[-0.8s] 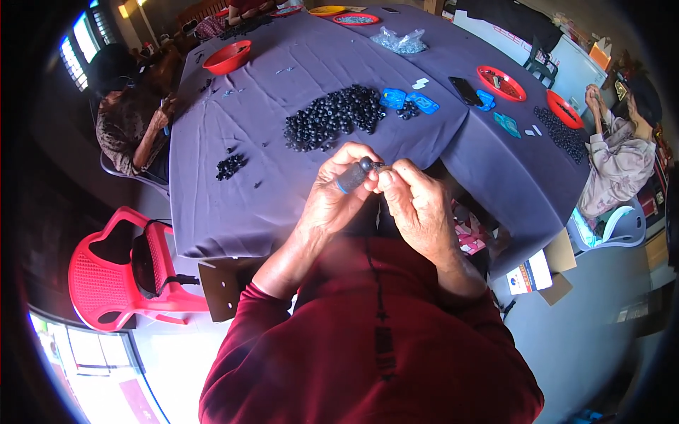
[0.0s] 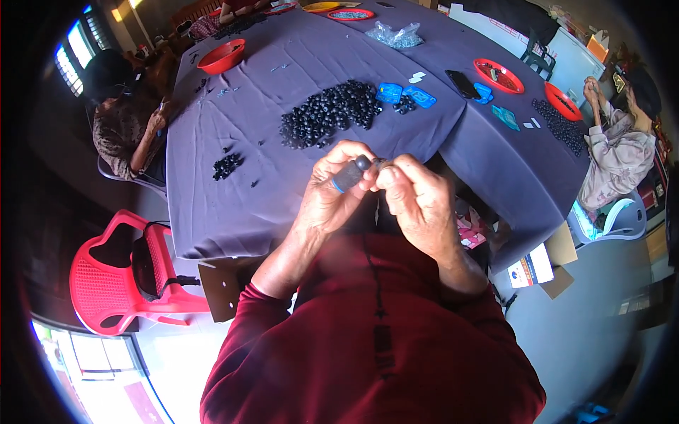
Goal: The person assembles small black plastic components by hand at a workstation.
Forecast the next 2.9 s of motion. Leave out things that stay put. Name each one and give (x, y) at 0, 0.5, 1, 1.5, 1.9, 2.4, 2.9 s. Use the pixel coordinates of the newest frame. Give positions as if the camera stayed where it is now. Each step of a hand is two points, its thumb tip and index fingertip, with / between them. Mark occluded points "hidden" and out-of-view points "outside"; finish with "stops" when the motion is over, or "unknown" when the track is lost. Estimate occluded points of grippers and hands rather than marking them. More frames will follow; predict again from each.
blue-handled knife: hidden (396, 170) (392, 170) (400, 167) (404, 196) (398, 193) (405, 192)
left hand: (355, 167)/(369, 156) (358, 174)/(372, 160) (357, 169)/(369, 154) (369, 172)/(373, 157) (366, 178)/(376, 161) (230, 154)/(226, 153) (268, 150)/(270, 141)
right hand: (385, 172)/(386, 182) (383, 176)/(387, 180) (386, 168)/(382, 183) (385, 167)/(386, 182) (382, 169)/(383, 181) (390, 149)/(378, 171) (394, 151)/(385, 172)

